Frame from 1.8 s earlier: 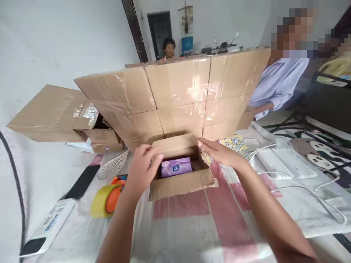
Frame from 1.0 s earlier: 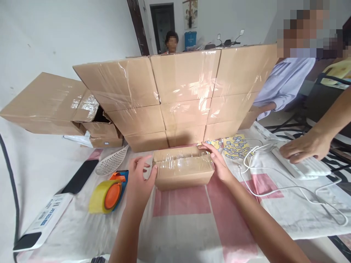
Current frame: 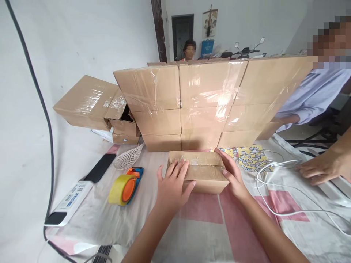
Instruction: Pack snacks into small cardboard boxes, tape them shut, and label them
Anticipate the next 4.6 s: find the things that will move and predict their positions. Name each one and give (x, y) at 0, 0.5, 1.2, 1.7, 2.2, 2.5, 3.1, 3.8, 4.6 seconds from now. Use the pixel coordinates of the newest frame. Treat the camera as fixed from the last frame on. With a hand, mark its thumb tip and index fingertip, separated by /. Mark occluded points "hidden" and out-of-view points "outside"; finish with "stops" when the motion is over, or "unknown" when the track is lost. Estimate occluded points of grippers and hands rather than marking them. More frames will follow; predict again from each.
orange and blue tape dispenser with yellow roll: (126, 187) (126, 187) (122, 191) (136, 216) (151, 221) (156, 223) (153, 224) (156, 229) (155, 228)
left hand: (191, 179)/(188, 162) (194, 178)/(192, 163) (124, 186)/(113, 179) (115, 223)/(117, 198) (139, 233)/(131, 210) (150, 244)/(140, 216) (137, 244)/(140, 218) (147, 233)/(150, 239) (134, 220)/(132, 240)
right hand: (222, 168)/(220, 151) (222, 169)/(219, 152) (231, 181)/(235, 168) (160, 217)/(163, 187) (162, 210)/(159, 196) (168, 208)/(161, 202) (157, 229)/(161, 203) (166, 227)/(168, 210) (161, 229)/(158, 209)

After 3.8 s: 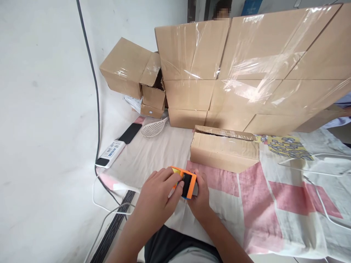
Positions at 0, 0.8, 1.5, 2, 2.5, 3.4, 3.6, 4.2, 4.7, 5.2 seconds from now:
orange and blue tape dispenser with yellow roll: (183, 183) (183, 182) (188, 191) (198, 213) (213, 233) (190, 182) (187, 178) (179, 172) (167, 157) (165, 162)
left hand: (179, 181)/(180, 187) (168, 171)/(165, 184) (173, 179)/(173, 168) (173, 188)/(169, 194) (168, 214)/(165, 226) (173, 195)/(167, 208) (175, 194)/(171, 208) (177, 193)/(177, 203) (166, 177)/(167, 185) (167, 174)/(167, 181)
right hand: (188, 186)/(195, 171) (185, 185)/(188, 168) (187, 179)/(183, 165) (190, 189)/(184, 191) (193, 205)/(193, 214) (195, 178)/(199, 162) (196, 178)/(201, 167) (184, 159)/(177, 165) unknown

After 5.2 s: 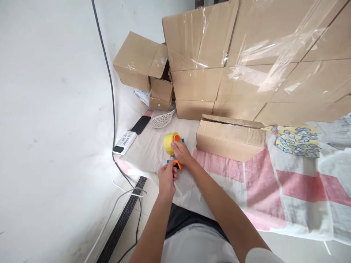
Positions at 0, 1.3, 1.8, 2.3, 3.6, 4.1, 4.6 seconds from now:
orange and blue tape dispenser with yellow roll: (173, 149) (181, 151) stops
strip of clear tape: hidden (180, 173) (179, 178) (176, 180) hidden (178, 163) (177, 161)
left hand: (175, 159)/(175, 166) (176, 179)/(175, 189) (175, 186)/(174, 199) (174, 191)/(174, 206) (158, 187)/(152, 182) (177, 167)/(177, 171) (177, 163)/(176, 172)

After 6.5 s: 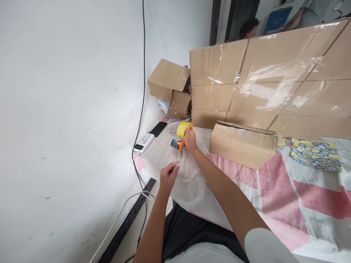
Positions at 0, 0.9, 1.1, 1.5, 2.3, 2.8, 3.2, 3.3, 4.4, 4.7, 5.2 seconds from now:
strip of clear tape: (179, 157) (208, 158) (223, 154) (255, 132) (245, 128) (241, 133) (238, 134) (239, 133) (246, 134) stops
left hand: (178, 165)/(179, 164) (205, 161)/(206, 157) (220, 153)/(217, 150) (236, 148)/(228, 156) (237, 136)/(229, 132) (237, 136)/(229, 131) (234, 138)/(229, 133) (234, 137)/(232, 134) (240, 153)/(243, 144) (241, 154)/(242, 144) (245, 153)/(243, 142)

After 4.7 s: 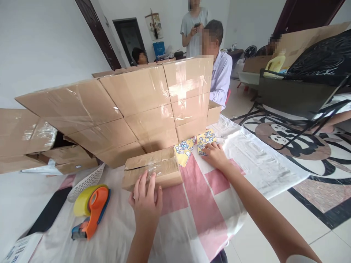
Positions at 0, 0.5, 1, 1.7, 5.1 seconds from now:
small white and blue label sticker: hidden hidden (195, 147) (180, 164) hidden
right hand: (204, 154)/(202, 152) (198, 153)/(196, 153) (193, 148)/(191, 151) (177, 162)/(180, 166) (183, 184)/(180, 156)

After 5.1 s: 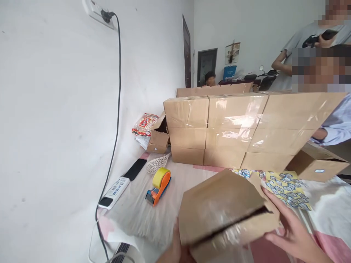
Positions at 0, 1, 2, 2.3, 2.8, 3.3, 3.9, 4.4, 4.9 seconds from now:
small cardboard box with glossy tape patches: (226, 216) (207, 185) (202, 200) (199, 192) (199, 186) (209, 193) (214, 196) stops
red and clear snack bag: (145, 125) (121, 114) (194, 168) (198, 181) (201, 178) (209, 181) (215, 188) stops
right hand: (256, 219)/(260, 187) (239, 196)/(245, 179) (230, 203)/(221, 204) (224, 204)/(220, 202) (228, 162)/(222, 157) (238, 183)/(238, 160) (239, 181)/(225, 174) (236, 188)/(231, 167) (236, 184)/(226, 176)

